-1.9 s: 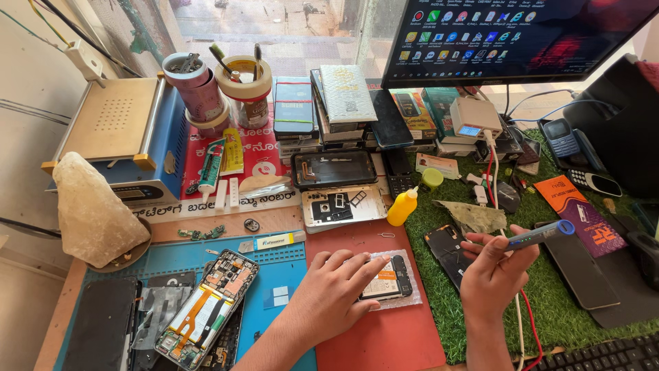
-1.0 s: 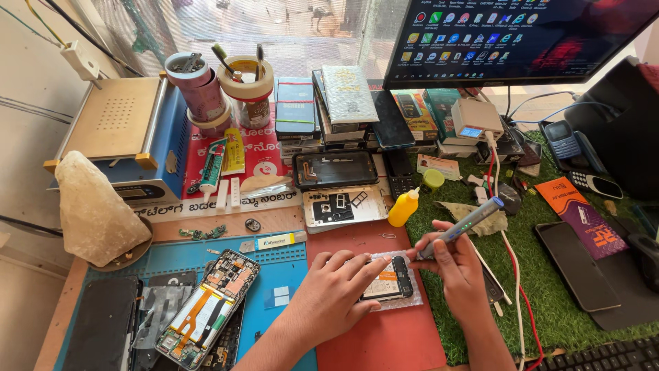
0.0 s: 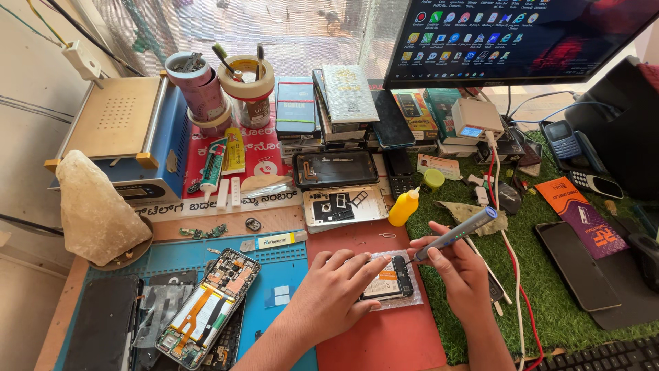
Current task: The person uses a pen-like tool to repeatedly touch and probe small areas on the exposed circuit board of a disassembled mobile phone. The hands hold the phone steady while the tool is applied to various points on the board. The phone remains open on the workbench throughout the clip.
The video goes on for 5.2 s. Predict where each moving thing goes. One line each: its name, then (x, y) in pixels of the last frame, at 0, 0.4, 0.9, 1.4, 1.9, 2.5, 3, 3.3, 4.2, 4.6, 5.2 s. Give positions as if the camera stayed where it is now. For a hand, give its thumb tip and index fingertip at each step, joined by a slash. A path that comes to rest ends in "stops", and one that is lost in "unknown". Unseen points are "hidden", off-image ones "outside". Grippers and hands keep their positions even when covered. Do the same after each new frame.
gray pen-style electric screwdriver with blue cap: (458, 232) (460, 237) (456, 236) (454, 237) (448, 238) (446, 239) (447, 239) (452, 239) (451, 231) (450, 234) (441, 241)
right hand: (435, 251)/(433, 225) (432, 251)/(433, 225) (429, 251)/(429, 226) (428, 252)/(429, 225) (421, 253)/(425, 223) (420, 253)/(429, 221) (420, 252)/(427, 222) (424, 251)/(433, 223) (428, 252)/(430, 223) (426, 255)/(428, 225) (416, 258)/(413, 247)

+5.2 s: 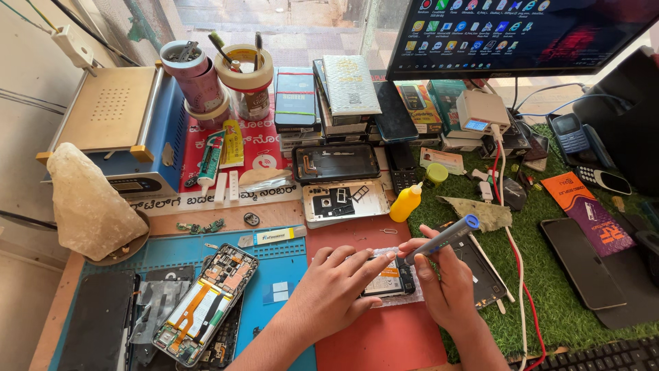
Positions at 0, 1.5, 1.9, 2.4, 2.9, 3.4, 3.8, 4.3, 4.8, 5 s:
gray pen-style electric screwdriver with blue cap: (446, 238) (448, 239) (483, 235) (534, 225) (547, 226) (537, 227) (491, 227) (450, 231) (440, 239) (438, 243)
right hand: (420, 256)/(417, 244) (423, 257)/(428, 228) (453, 247)/(463, 223) (498, 236)/(533, 218) (508, 238)/(540, 218) (502, 238)/(534, 216) (470, 243)/(472, 220) (431, 255)/(431, 231) (422, 260)/(421, 241) (418, 264)/(420, 247)

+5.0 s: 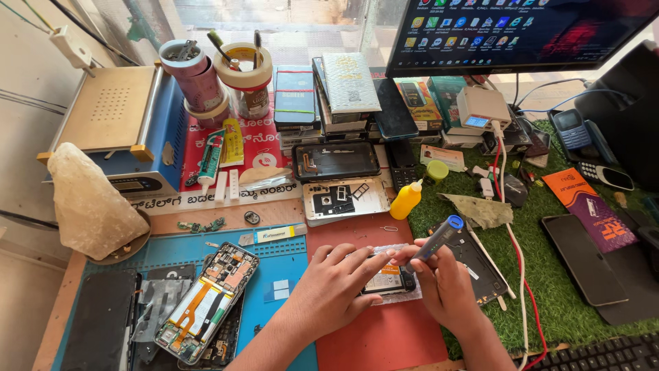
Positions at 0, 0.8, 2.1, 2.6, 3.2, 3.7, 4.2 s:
gray pen-style electric screwdriver with blue cap: (438, 240) (446, 243) (446, 243) (479, 242) (536, 228) (518, 232) (473, 234)
right hand: (418, 261)/(420, 244) (419, 263)/(427, 244) (420, 261)/(428, 244) (446, 252)/(460, 238) (502, 235)/(530, 218) (481, 236)/(493, 228) (442, 240)/(455, 234)

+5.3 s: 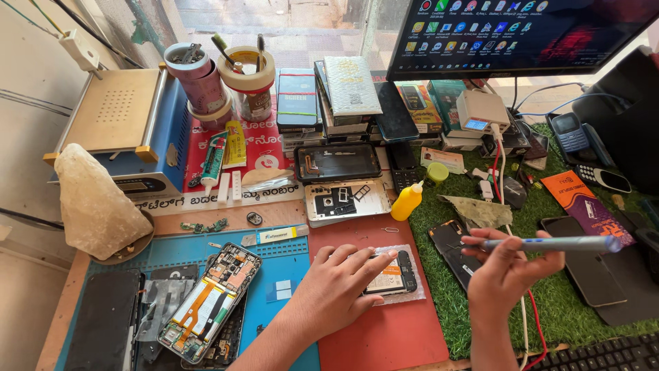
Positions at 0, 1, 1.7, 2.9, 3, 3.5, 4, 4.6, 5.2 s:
gray pen-style electric screwdriver with blue cap: (551, 244) (470, 232) (468, 233) (547, 235) (546, 235) (546, 236) (547, 237) (487, 234) (456, 237)
right hand: (514, 236)/(530, 228) (446, 244)/(453, 226) (443, 247)/(449, 228) (515, 236)/(542, 221) (514, 236)/(542, 219) (514, 238)/(542, 218) (517, 239)/(544, 219) (473, 248)/(468, 223) (446, 254)/(440, 230)

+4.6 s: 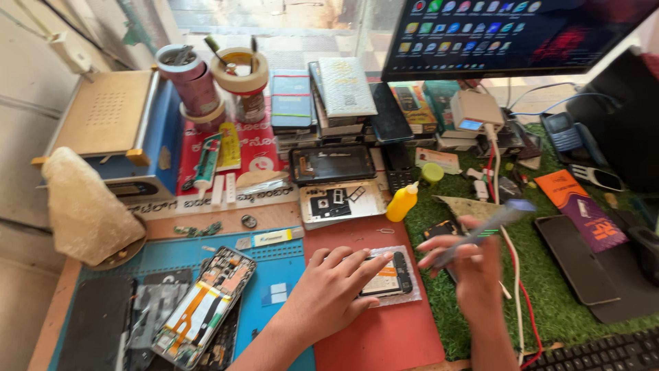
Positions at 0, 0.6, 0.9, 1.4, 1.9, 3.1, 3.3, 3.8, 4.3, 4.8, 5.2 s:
gray pen-style electric screwdriver with blue cap: (482, 232) (451, 235) (502, 233) (545, 236) (543, 234) (557, 257) (554, 253) (550, 250) (551, 251) (447, 257) (418, 269)
left hand: (374, 303)/(385, 252) (375, 302)/(385, 250) (376, 303)/(387, 251) (376, 303)/(386, 251) (376, 303)/(386, 251) (376, 302)/(386, 252) (375, 303)/(387, 252) (376, 303)/(386, 252) (372, 305)/(380, 243) (341, 318)/(321, 288) (354, 347)/(334, 317)
right hand: (469, 245)/(463, 221) (442, 252)/(436, 228) (483, 240)/(488, 222) (520, 238)/(536, 217) (519, 238)/(535, 216) (519, 244)/(518, 220) (515, 242)/(516, 218) (512, 241)/(519, 214) (506, 243)/(501, 222) (421, 277)/(411, 248) (387, 283)/(387, 253)

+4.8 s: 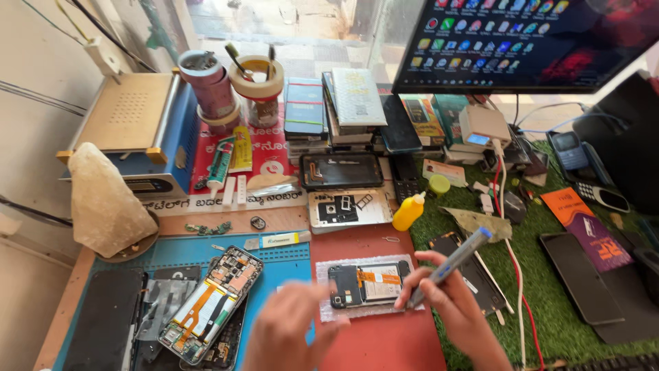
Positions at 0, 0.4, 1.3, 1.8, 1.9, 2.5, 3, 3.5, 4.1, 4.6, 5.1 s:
gray pen-style electric screwdriver with blue cap: (451, 264) (423, 274) (538, 280) (550, 282) (550, 283) (460, 290) (437, 293) (443, 296) (429, 280) (399, 278) (399, 278)
left hand: (346, 317)/(328, 287) (356, 348)/(338, 318) (350, 343)/(331, 315) (344, 341)/(324, 312) (344, 341)/(324, 313) (346, 341)/(326, 309) (351, 344)/(330, 311) (353, 346)/(332, 312) (347, 342)/(325, 311) stops
right hand: (425, 283)/(416, 254) (392, 286)/(393, 257) (499, 266)/(515, 247) (519, 271)/(541, 247) (520, 272)/(545, 247) (430, 306)/(432, 292) (416, 317)/(417, 294) (427, 312)/(433, 288) (407, 289)/(415, 271) (370, 291)/(382, 267) (371, 290)/(383, 267)

